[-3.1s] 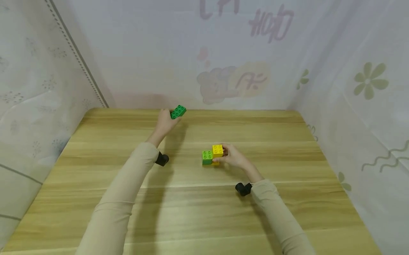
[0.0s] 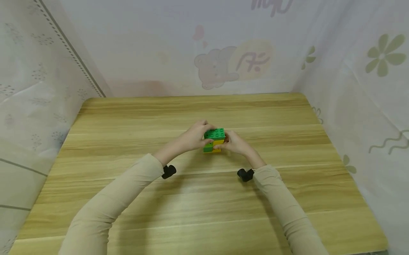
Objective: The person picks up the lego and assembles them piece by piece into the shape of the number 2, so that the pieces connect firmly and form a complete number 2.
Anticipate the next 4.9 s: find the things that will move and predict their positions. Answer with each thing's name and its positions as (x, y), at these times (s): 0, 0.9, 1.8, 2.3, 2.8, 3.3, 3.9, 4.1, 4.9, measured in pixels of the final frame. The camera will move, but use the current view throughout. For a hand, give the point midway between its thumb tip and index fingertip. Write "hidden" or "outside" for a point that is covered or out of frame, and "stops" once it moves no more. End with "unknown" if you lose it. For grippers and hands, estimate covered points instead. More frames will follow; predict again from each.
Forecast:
left hand: (210, 136) (209, 136) (208, 136) (203, 143) (202, 144) stops

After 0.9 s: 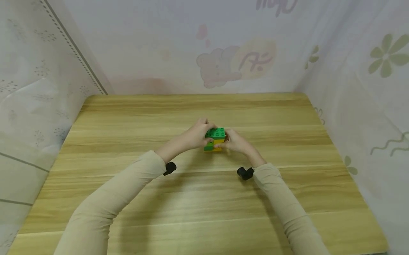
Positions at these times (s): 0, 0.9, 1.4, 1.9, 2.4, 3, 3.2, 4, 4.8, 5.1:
flat dark green lego brick: (215, 133) (214, 132) (214, 132) (213, 132) (212, 133) (213, 135) (214, 135) (215, 135) (215, 127) (214, 121)
left hand: (210, 135) (209, 135) (204, 142) (203, 143) (202, 143) (201, 145) (200, 145) (202, 145) (202, 139) (202, 135)
right hand: (209, 142) (209, 141) (209, 141) (208, 141) (209, 140) (214, 143) (213, 143) (215, 146) (214, 137) (213, 134)

